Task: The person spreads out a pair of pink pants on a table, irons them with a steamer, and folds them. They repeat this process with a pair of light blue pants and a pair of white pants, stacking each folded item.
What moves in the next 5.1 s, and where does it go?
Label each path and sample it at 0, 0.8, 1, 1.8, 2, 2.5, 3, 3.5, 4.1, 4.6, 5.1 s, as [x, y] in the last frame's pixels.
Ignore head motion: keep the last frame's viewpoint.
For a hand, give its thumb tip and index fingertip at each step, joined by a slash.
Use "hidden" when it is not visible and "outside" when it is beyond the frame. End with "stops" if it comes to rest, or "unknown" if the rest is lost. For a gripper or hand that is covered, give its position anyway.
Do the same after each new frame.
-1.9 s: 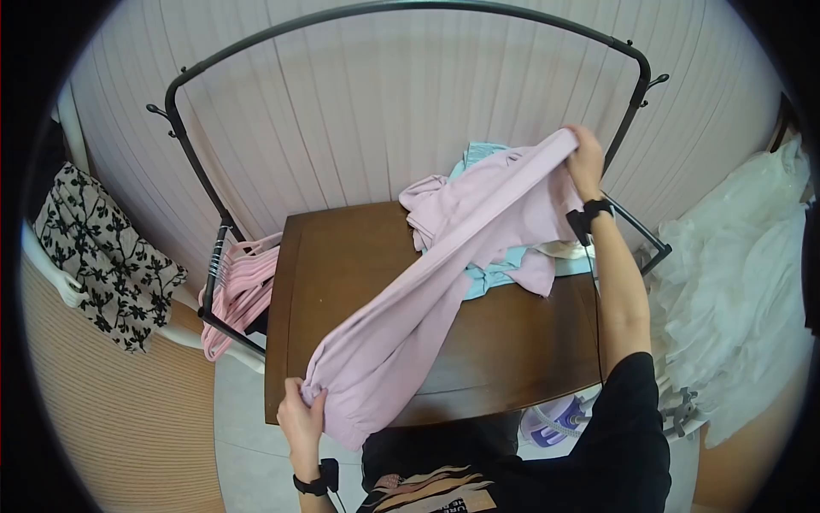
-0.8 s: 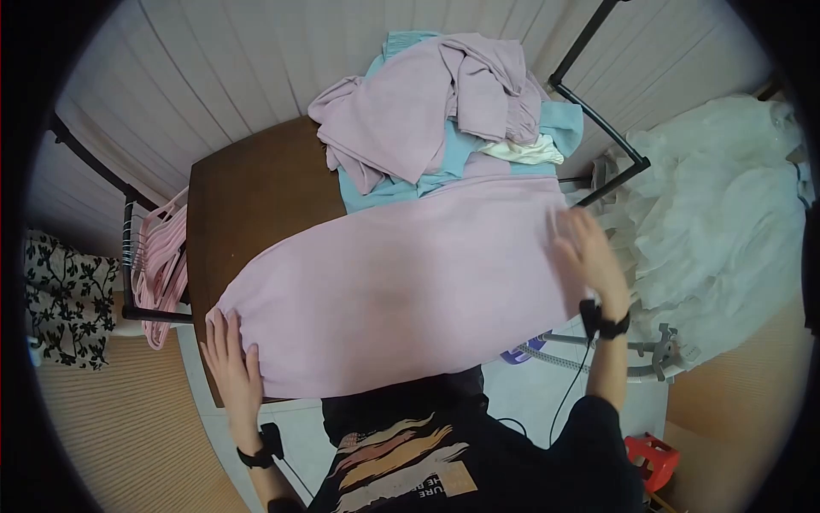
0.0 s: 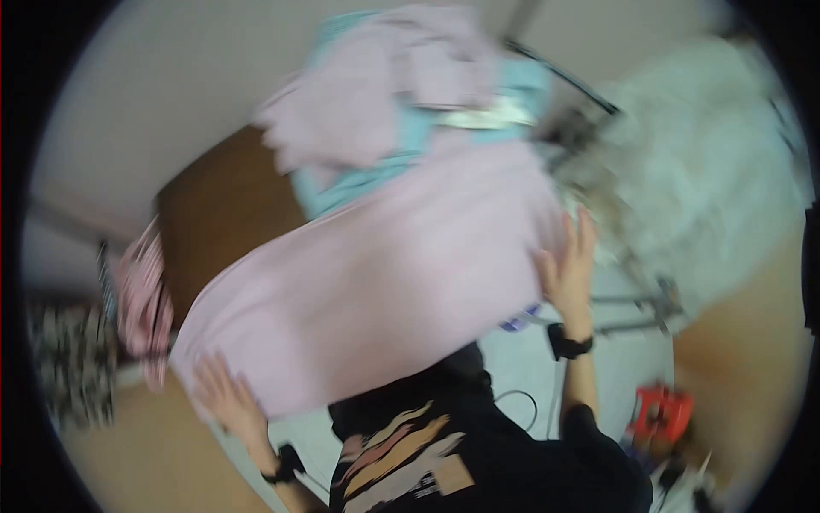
pink pants: [378, 282] [360, 299] [346, 302] stops
white steamer wand: [660, 321] [707, 338] [675, 153] [421, 234] [566, 178] [229, 393] [533, 218] [274, 354] [492, 257] [357, 321] [397, 372]
left hand: [235, 378]/[215, 356] [232, 383]/[197, 376] [229, 386]/[180, 398] [235, 382]/[179, 394] [234, 381]/[180, 393] [259, 402]/[188, 398] [258, 398]/[189, 387] [258, 399]/[186, 391] [259, 404]/[188, 387] [276, 417]/[196, 388] [276, 423]/[202, 388]
right hand: [546, 252]/[568, 213] [668, 348]/[666, 346] [628, 293]/[650, 270] [492, 267]/[491, 237] [597, 227]/[610, 213] [295, 405]/[284, 376] [577, 266]/[593, 247] [363, 373]/[348, 331] [553, 308]/[556, 277] [456, 355]/[452, 312] [464, 390]/[453, 351]

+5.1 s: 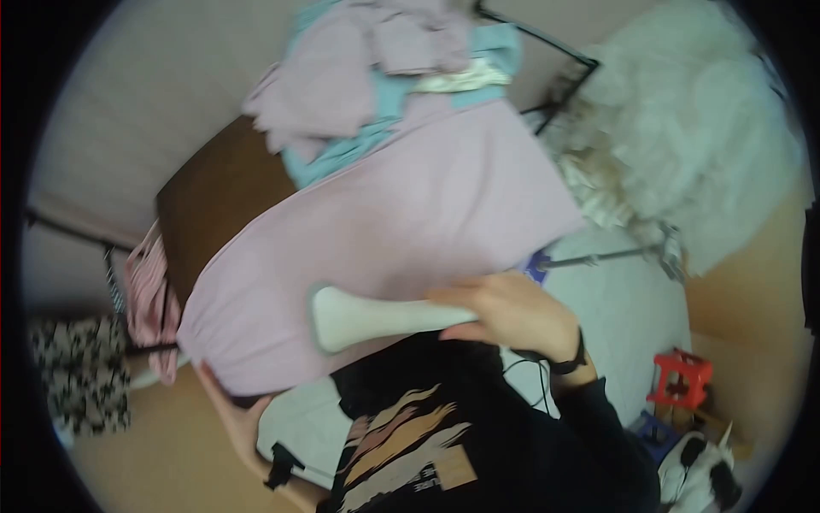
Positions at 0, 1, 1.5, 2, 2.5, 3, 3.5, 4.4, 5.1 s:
pink pants: [384, 237] [384, 237] [384, 237] [355, 271] [348, 277] [350, 272] [350, 294] [348, 276] [406, 249]
white steamer wand: [374, 317] [714, 271] [676, 263] [661, 273] stops
left hand: [273, 399]/[201, 365] [216, 352]/[197, 343] [215, 358]/[195, 351] [211, 380]/[203, 385] [209, 374]/[194, 375] [198, 357]/[196, 348] [190, 433]/[197, 418] [139, 443]/[142, 407] [407, 306]/[414, 261]
right hand: [450, 337]/[435, 296] [706, 261]/[708, 263] [670, 257]/[701, 247] [506, 207]/[514, 163] [483, 209]/[480, 170] [483, 209]/[479, 170] [455, 221]/[449, 175] [466, 220]/[472, 172] [525, 202]/[533, 166]

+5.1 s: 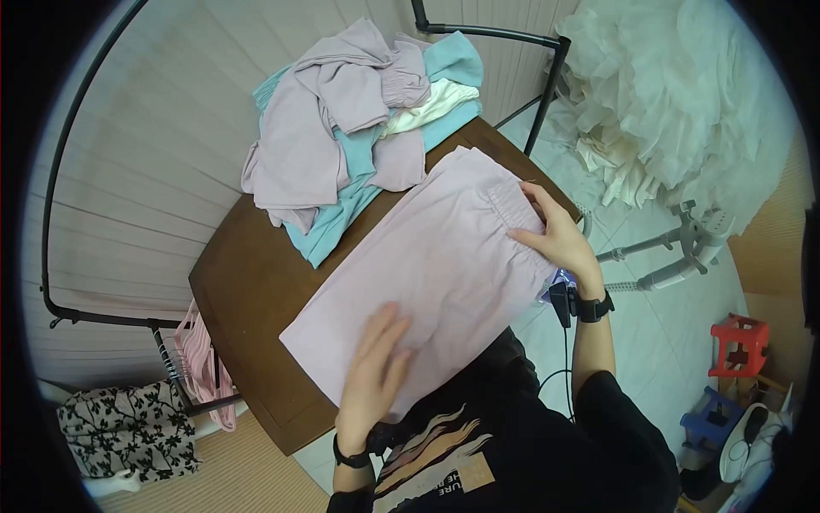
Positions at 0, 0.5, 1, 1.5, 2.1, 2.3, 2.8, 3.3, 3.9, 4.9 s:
pink pants: [423, 282] [418, 287] [414, 299] [271, 324] [289, 341] [293, 344] [296, 343] [309, 348] [307, 358] [313, 330]
left hand: [407, 359]/[406, 318] [305, 357]/[290, 332] [314, 360]/[300, 349] [330, 454]/[322, 441] [302, 443]/[301, 432] [294, 447]/[292, 435] [304, 451]/[297, 438] [328, 459]/[327, 448] [305, 467]/[311, 457] [222, 298]/[217, 308]
right hand: [515, 228]/[518, 185] [511, 201]/[527, 172] [499, 233]/[514, 192] [142, 233]/[122, 237] [380, 357]/[366, 352] [390, 320]/[383, 322] [387, 374]/[370, 357] [429, 376]/[411, 376] [414, 395]/[391, 394] [249, 274]/[260, 249]

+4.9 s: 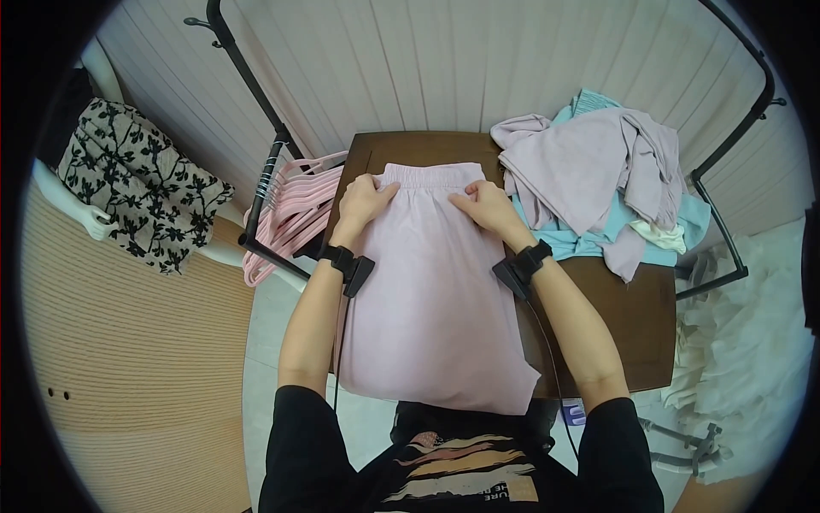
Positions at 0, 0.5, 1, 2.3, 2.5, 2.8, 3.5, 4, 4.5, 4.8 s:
pink pants: [433, 289] [434, 288] [434, 289] [435, 303] [436, 303] [446, 300] [403, 208] [407, 175] [417, 166] [415, 169]
left hand: [390, 187]/[371, 188] [392, 188]/[382, 178] [327, 403]/[325, 400] [325, 268]/[326, 261] [343, 290]/[335, 262] [419, 335]/[429, 294] [402, 214]/[394, 182] [409, 178]/[404, 148] [413, 172]/[408, 143] [437, 293]/[449, 243]
right hand: [451, 202]/[468, 190] [466, 207]/[476, 182] [533, 410]/[537, 404] [561, 255]/[533, 254] [523, 318]/[524, 281] [486, 333]/[487, 281] [418, 238]/[425, 195] unknown

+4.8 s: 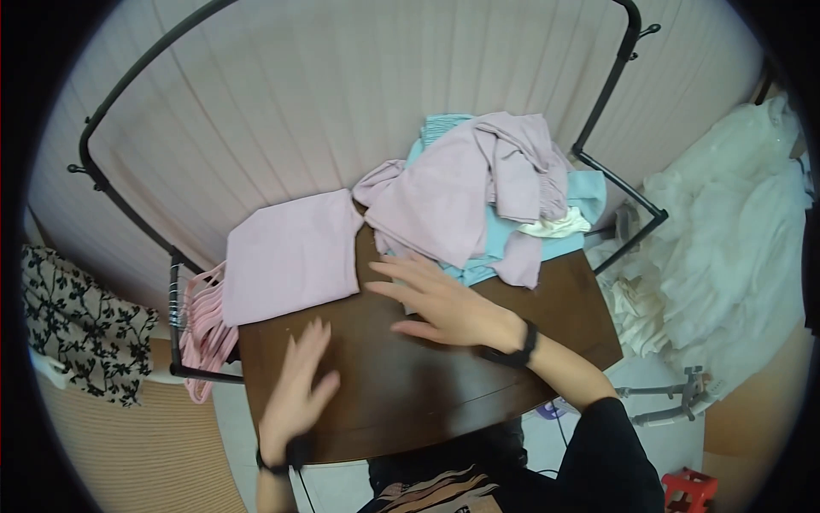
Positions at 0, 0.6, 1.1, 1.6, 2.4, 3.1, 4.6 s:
pink pants: [448, 192] [448, 193] [445, 193] [447, 194] [469, 320] [457, 282] [326, 394]
left hand: [335, 378]/[328, 331] [399, 427]/[399, 421] [395, 426]/[396, 420] [394, 426]/[396, 419] [376, 465]/[392, 422] [397, 428]/[381, 416] outside
right hand: [399, 326]/[377, 283] [548, 170]/[558, 148] [540, 123]/[530, 110] [543, 209]/[539, 179] [440, 477]/[415, 467] [396, 436]/[385, 425] [440, 264]/[440, 250]

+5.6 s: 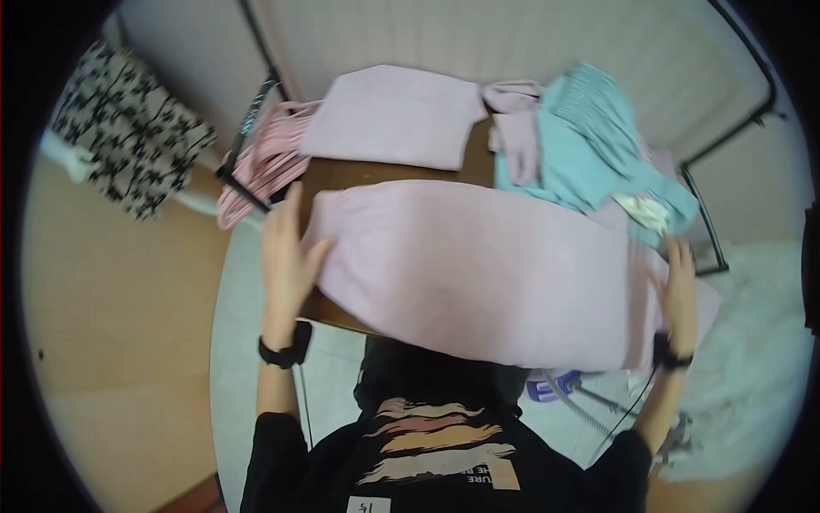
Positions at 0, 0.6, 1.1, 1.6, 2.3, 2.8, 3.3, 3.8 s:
white steamer wand: [671, 445] [671, 445] [671, 445] [652, 451] [363, 231] [565, 243] [633, 267] [404, 249]
pink pants: [493, 276] [489, 249] [584, 305] [500, 256] stops
left hand: [324, 238]/[299, 191] [354, 267]/[348, 230] [357, 278]/[354, 246] [354, 276]/[351, 246] [316, 279]/[259, 258] [332, 278]/[287, 249] [332, 279]/[290, 251] [339, 285]/[282, 254]
right hand: [652, 274]/[668, 235] [602, 320]/[620, 290] [608, 371]/[635, 352] [637, 439]/[636, 441] [455, 292]/[459, 248] [593, 300]/[603, 271] [648, 340]/[666, 310] [427, 302]/[428, 258]

